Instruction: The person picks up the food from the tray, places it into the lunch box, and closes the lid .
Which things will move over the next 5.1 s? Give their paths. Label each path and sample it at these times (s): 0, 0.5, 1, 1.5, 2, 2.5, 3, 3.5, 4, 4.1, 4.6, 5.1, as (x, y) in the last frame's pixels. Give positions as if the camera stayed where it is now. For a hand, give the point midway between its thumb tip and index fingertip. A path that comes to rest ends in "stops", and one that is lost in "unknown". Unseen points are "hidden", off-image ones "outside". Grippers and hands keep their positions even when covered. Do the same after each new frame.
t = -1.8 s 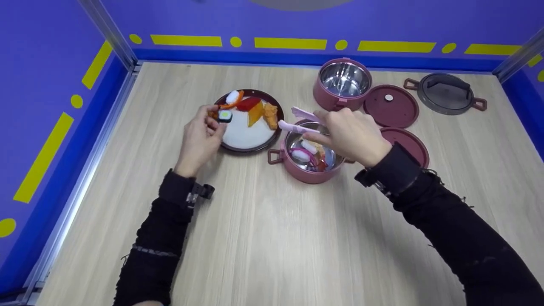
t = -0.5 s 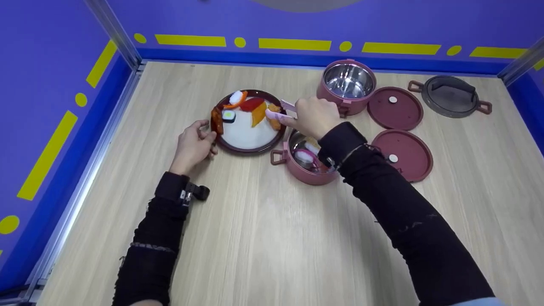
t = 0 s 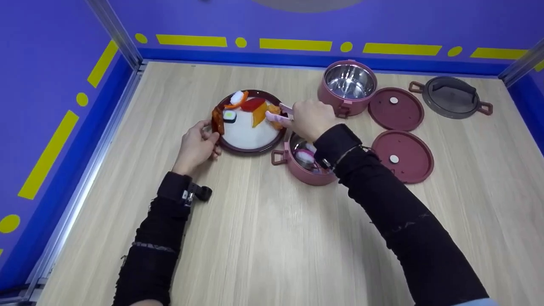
pink tongs: (281, 115) (281, 115) (283, 114) (286, 112) (291, 109) (304, 108) (317, 115) (326, 132) (326, 151) (325, 153) (325, 159) (326, 159)
orange fried chicken piece: (275, 117) (274, 118) (275, 116) (275, 112) (279, 108) (290, 107) (302, 114) (309, 129) (310, 148) (309, 150) (310, 158) (312, 158)
right hand: (292, 126) (293, 125) (293, 124) (294, 122) (298, 117) (311, 117) (324, 122) (333, 138) (335, 157) (335, 159) (334, 166) (335, 166)

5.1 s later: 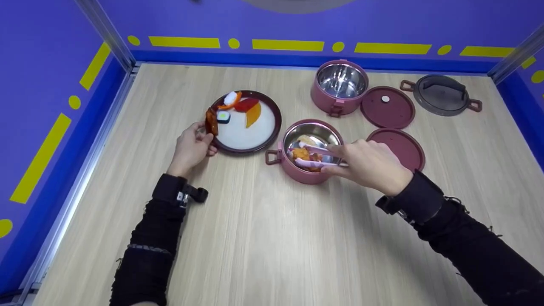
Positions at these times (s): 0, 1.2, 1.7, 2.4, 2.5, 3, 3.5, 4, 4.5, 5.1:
pink tongs: (319, 157) (322, 161) (318, 157) (277, 128) (270, 125) (239, 114) (220, 119) (219, 120) (224, 120) (244, 108)
brown glazed chicken wing: (212, 122) (212, 122) (212, 122) (212, 122) (212, 122) (212, 122) (212, 122) (214, 123) (219, 124) (235, 110)
right hand: (328, 165) (331, 168) (327, 163) (283, 138) (276, 136) (250, 127) (233, 132) (231, 130) (236, 131) (253, 122)

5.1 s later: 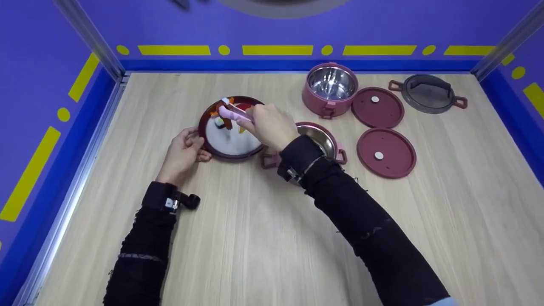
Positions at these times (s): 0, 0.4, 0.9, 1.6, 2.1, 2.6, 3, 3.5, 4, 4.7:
pink tongs: (237, 114) (260, 109) (296, 120) (329, 142) (335, 143) (335, 141) (333, 141) (328, 141) (322, 134) (276, 110)
brown glazed chicken wing: (228, 116) (245, 109) (277, 117) (308, 140) (317, 143) (319, 148) (320, 148) (321, 152) (321, 152) hidden
right hand: (246, 127) (267, 122) (303, 135) (333, 150) (340, 152) (343, 149) (340, 152) (337, 153) (329, 146) (287, 121)

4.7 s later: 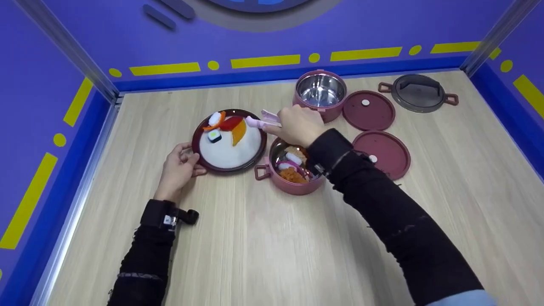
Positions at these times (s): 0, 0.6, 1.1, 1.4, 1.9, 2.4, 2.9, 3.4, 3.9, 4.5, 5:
pink tongs: (265, 122) (243, 134) (245, 136) (244, 134) (246, 133) (248, 132) (248, 131) (247, 131) (249, 126) stops
yellow-orange fruit wedge: (239, 133) (239, 133) (240, 131) (240, 130) (242, 127) (243, 126) (242, 125) stops
right hand: (277, 131) (251, 144) (254, 143) (254, 142) (255, 138) (258, 138) (259, 137) (257, 136) (259, 132) stops

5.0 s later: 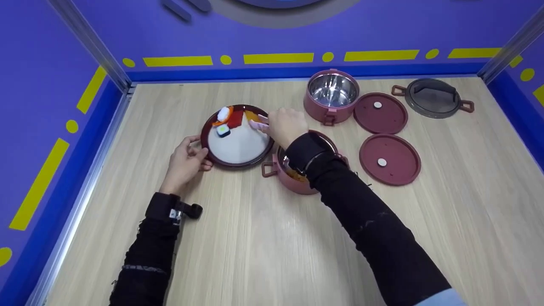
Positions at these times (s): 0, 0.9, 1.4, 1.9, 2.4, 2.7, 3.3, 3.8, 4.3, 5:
pink tongs: (262, 124) (271, 115) (294, 101) (329, 92) (348, 91) (349, 95) (346, 97) (349, 97) (338, 89) (288, 101)
yellow-orange fruit wedge: (254, 118) (259, 108) (280, 93) (313, 82) (332, 82) (334, 88) (332, 94) (327, 100) stops
left hand: (208, 146) (214, 130) (259, 106) (295, 98) (313, 94) (318, 99) (317, 100) (317, 99) (302, 91) (237, 96)
right hand: (271, 129) (282, 125) (306, 111) (340, 103) (353, 102) (355, 105) (355, 106) (357, 107) (347, 103) (298, 112)

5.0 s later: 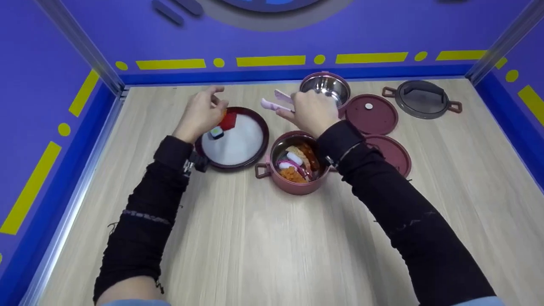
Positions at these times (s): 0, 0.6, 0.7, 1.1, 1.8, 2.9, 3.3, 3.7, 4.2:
pink tongs: (280, 103) (240, 122) (236, 122) (234, 121) (233, 125) (246, 123) (248, 121) (253, 116) (278, 100)
red food slice: (229, 121) (229, 121) (229, 121) (229, 121) (232, 119) (238, 119) (239, 116) (243, 110) (265, 93)
left hand: (230, 98) (198, 132) (198, 136) (201, 142) (201, 143) (202, 143) (202, 142) (199, 130) (229, 106)
right hand: (290, 113) (251, 133) (248, 134) (245, 133) (245, 134) (256, 130) (260, 129) (265, 125) (290, 111)

